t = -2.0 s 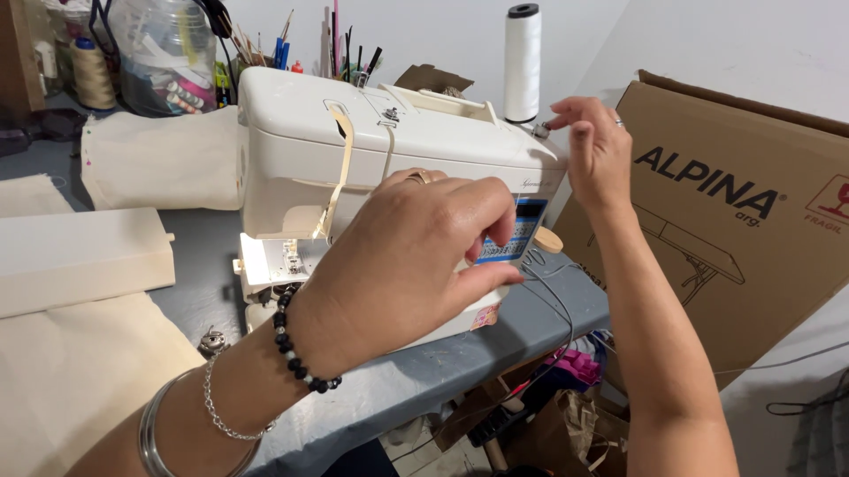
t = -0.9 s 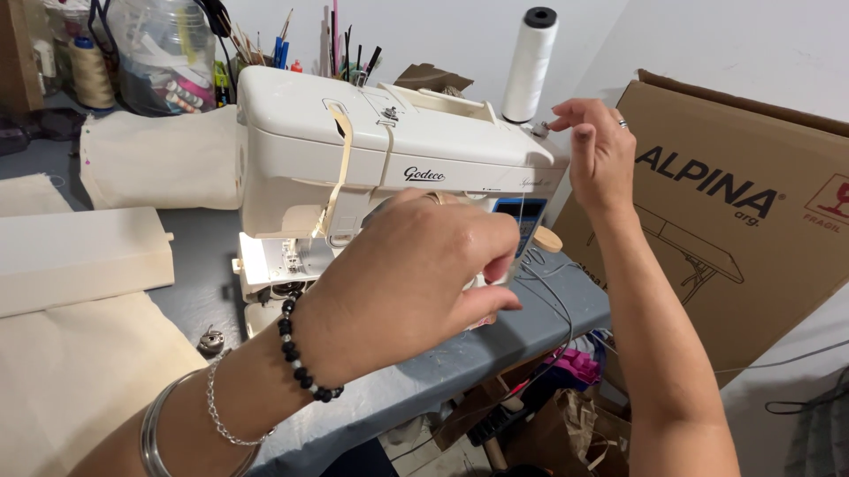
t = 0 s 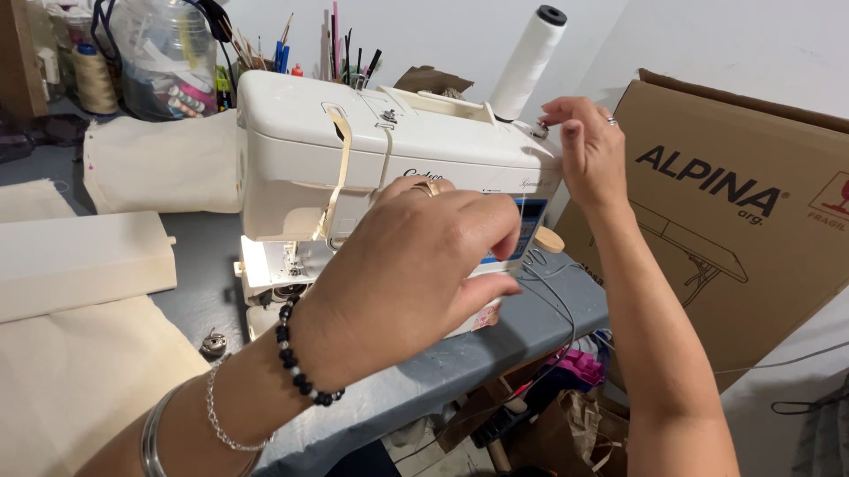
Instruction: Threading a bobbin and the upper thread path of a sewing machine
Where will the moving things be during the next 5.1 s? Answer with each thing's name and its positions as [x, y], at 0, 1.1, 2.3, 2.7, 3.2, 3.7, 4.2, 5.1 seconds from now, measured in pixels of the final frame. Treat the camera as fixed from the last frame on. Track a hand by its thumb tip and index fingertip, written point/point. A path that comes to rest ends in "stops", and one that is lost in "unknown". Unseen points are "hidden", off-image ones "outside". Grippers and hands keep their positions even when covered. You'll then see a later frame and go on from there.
right hand: [574, 123]/[547, 113] [586, 126]/[554, 117] [571, 120]/[540, 116] [584, 125]/[549, 118] [581, 125]/[548, 121] [570, 120]/[537, 123] [566, 113]/[538, 120] [563, 93]/[555, 75]

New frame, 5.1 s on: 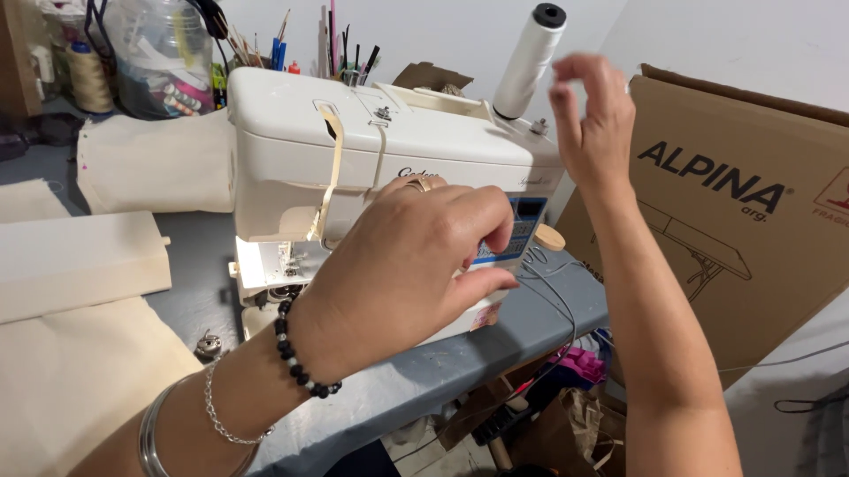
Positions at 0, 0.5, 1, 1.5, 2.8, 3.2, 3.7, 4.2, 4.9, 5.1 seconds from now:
left hand: [515, 292]/[485, 256] [515, 284]/[494, 243] [560, 276]/[532, 227] [526, 269]/[496, 217] [544, 266]/[511, 214] [540, 268]/[510, 215] [532, 263]/[509, 217] [524, 247]/[494, 204] [529, 273]/[510, 239] [529, 280]/[512, 244]
right hand: [560, 89]/[553, 70] [505, 27]/outside [523, 40]/[559, 12] [524, 40]/[549, 17] [510, 53]/[541, 25] [508, 56]/[532, 30] [637, 31]/[549, 43] [650, 112]/[568, 108] [566, 194]/[527, 211] [554, 195]/[523, 218]

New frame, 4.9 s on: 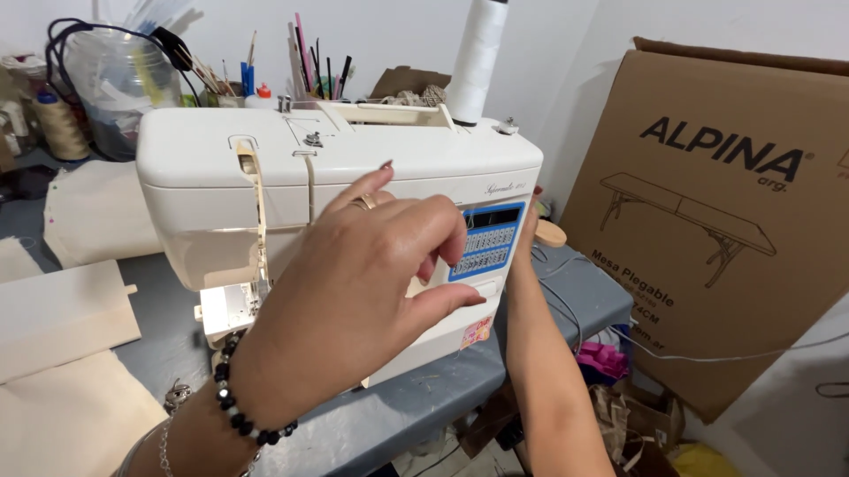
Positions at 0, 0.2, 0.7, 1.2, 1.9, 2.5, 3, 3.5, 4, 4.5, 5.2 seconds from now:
strand of white thread: [470, 205] [478, 211] [484, 213] [477, 212] [478, 215] [480, 216] [481, 219] [479, 220] [479, 218] [477, 215] [459, 208]
left hand: [480, 303]/[448, 270] [482, 309]/[453, 274] [492, 310]/[459, 276] [493, 299]/[459, 261] [487, 302]/[455, 267] [487, 302]/[450, 277] [486, 309]/[447, 287] [490, 313]/[449, 295] [489, 311]/[446, 289] [489, 309]/[448, 285] [485, 286]/[435, 255]

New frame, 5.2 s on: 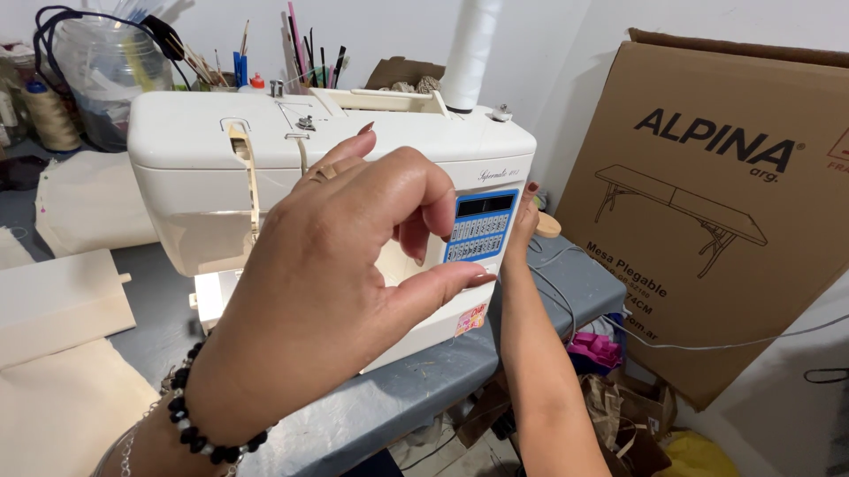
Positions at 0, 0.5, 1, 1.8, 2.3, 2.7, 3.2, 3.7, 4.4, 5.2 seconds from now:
strand of white thread: [458, 192] [449, 192] [450, 192] [450, 198] [446, 202] [442, 197] [475, 205] [500, 202] [477, 202] [473, 201]
left hand: [484, 270]/[434, 238] [474, 268]/[417, 244] [473, 278]/[406, 265] [477, 300]/[402, 287] [473, 315]/[389, 293] [456, 305]/[382, 283] [478, 351]/[426, 302] [517, 342]/[464, 304] [495, 329]/[430, 296] [489, 333]/[421, 301]
right hand: [535, 185]/[509, 215] [536, 185]/[510, 215] [535, 185]/[509, 215] [534, 185]/[511, 217] [546, 183]/[513, 198] [614, 105]/[534, 102] [459, 260]/[463, 245] [407, 387]/[411, 386] [409, 354]/[407, 372] [400, 365]/[415, 385]

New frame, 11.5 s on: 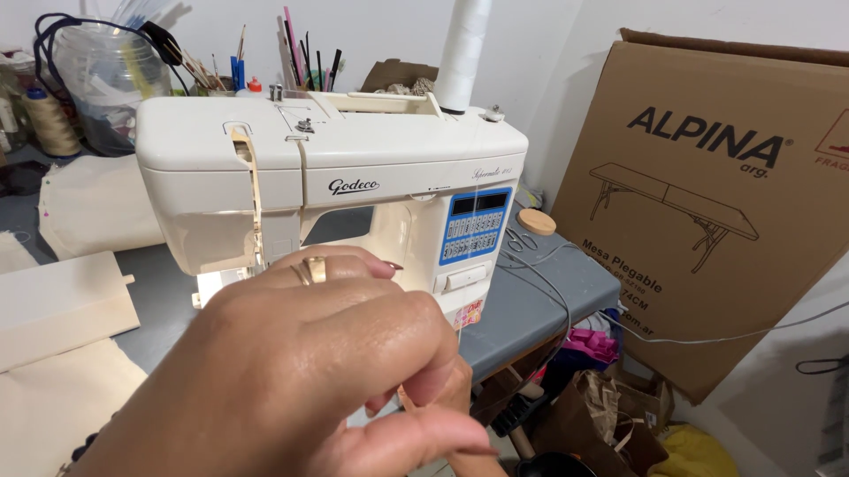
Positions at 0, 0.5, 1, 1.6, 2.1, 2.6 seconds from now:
strand of white thread: [474, 219] [473, 218] [474, 218] [465, 234] [464, 231] [443, 231]
left hand: [487, 409]/[394, 399] [491, 411]/[407, 391] [484, 417]/[413, 387] [465, 456]/[383, 400] [469, 469]/[375, 408] [470, 445]/[380, 385]

